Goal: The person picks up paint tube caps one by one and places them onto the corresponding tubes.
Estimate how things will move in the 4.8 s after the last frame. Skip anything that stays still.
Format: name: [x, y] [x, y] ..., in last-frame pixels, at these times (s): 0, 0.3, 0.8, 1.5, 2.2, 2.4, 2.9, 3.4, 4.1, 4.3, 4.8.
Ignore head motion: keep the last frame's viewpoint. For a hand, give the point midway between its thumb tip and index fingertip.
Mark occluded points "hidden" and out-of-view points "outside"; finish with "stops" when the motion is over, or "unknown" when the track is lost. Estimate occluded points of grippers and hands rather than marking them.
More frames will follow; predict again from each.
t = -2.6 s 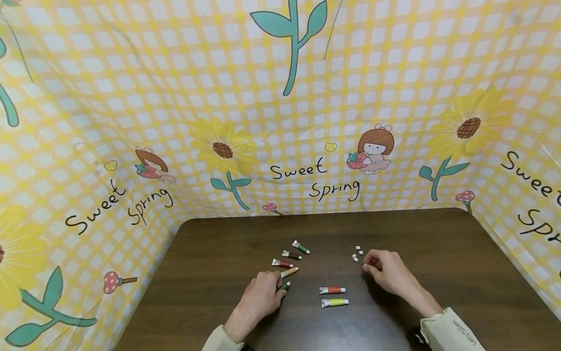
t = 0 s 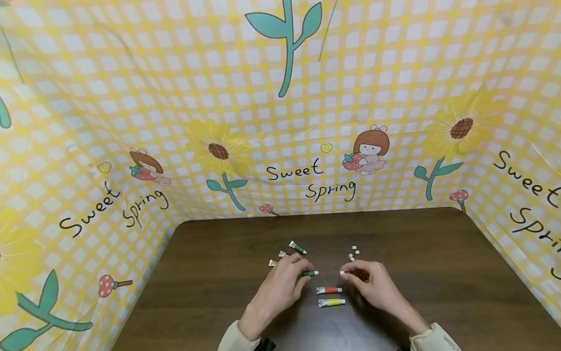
dark green paint tube: [309, 273] [311, 275] [314, 278] [318, 281] [321, 284] stops
small white cap: [342, 273] [340, 274] [337, 277] [333, 281] stops
left hand: [302, 272] [304, 274] [307, 276] [309, 280] [313, 282] stops
right hand: [330, 272] [329, 273] [325, 276] [322, 280] [320, 283] [320, 283] [325, 286] [323, 280] unknown

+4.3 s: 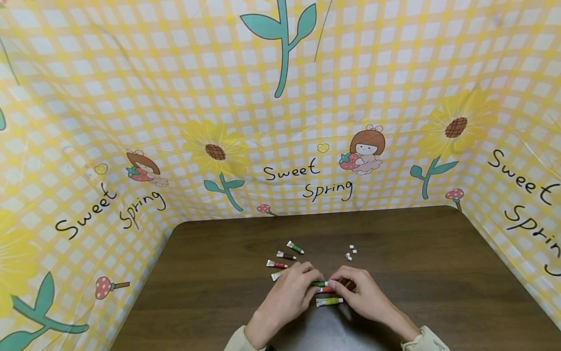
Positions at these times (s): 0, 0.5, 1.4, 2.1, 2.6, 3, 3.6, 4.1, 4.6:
dark green paint tube: [319, 284] [319, 283] [320, 284] [321, 283] [322, 284] [324, 282] [326, 279] [329, 276] [329, 277]
small white cap: [327, 284] [328, 283] [328, 283] [328, 283] [330, 283] [333, 281] [333, 279] stops
right hand: [319, 282] [318, 283] [319, 281] [319, 283] [321, 281] [328, 269] [334, 263] [338, 261] [339, 259]

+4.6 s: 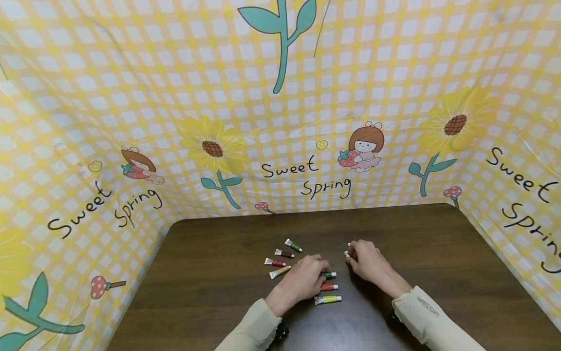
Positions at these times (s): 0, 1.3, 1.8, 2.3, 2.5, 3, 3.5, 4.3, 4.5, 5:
ochre paint tube: [279, 272] [279, 272] [279, 272] hidden hidden hidden [286, 269] [287, 272] [286, 275] [291, 275]
left hand: [317, 274] [316, 272] [314, 272] [300, 268] [293, 267] [283, 265] [279, 267] [278, 270] [277, 273] [283, 273]
right hand: [338, 257] [337, 256] [336, 257] [341, 260] [341, 262] [340, 264] [339, 264] [339, 264] [338, 265] [333, 268]

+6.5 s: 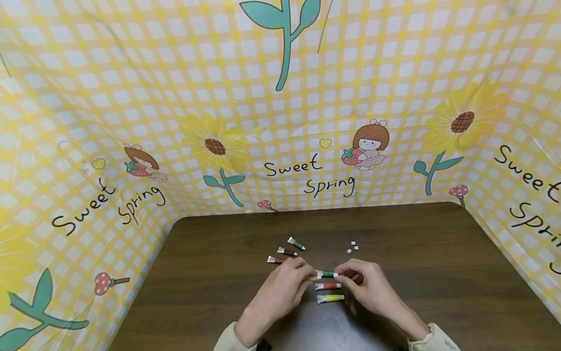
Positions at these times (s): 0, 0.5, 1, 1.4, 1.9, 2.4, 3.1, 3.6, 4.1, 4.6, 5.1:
ochre paint tube: [312, 278] [318, 280] stops
small white cap: [337, 275] [332, 278] stops
left hand: [304, 277] [310, 279] stops

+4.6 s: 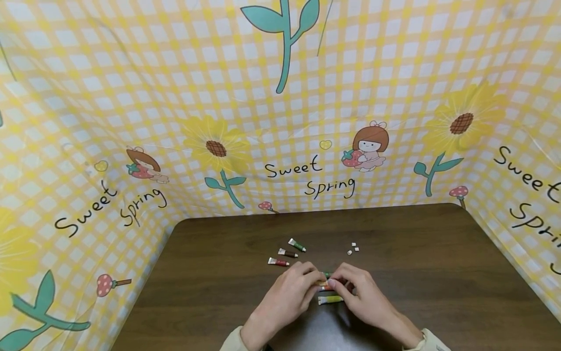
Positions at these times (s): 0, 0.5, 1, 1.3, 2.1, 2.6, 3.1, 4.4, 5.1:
ochre paint tube: [322, 283] [323, 282] [324, 277] [326, 274] [329, 267] stops
small white cap: [329, 282] [330, 281] [332, 277] [333, 274] [337, 266] stops
left hand: [313, 282] [315, 281] [316, 275] [317, 272] [322, 266] [322, 265] [321, 264] [307, 260] [285, 261]
right hand: [319, 282] [320, 282] [331, 267] [337, 261] [338, 254] [338, 252] [338, 252] [339, 255] [339, 256]

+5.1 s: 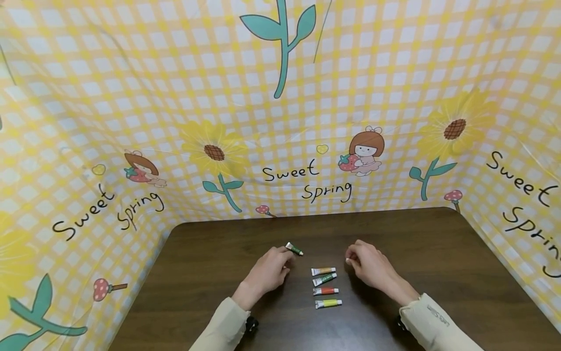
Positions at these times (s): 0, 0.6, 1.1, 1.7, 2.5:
crimson paint tube: [278, 266] [281, 267] [280, 268] [287, 268] [298, 273]
left hand: [283, 264] [273, 266] [271, 267] [279, 267] [289, 271]

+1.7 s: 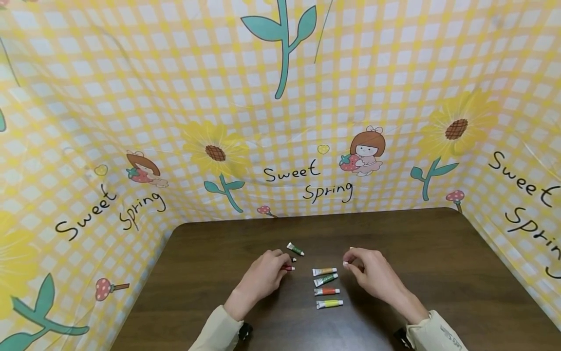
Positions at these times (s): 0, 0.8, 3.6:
crimson paint tube: [288, 268] [298, 273] [317, 279]
small white cap: [345, 263] [343, 268] [327, 279]
left hand: [280, 267] [290, 271] [309, 278]
right hand: [333, 263] [331, 268] [317, 278]

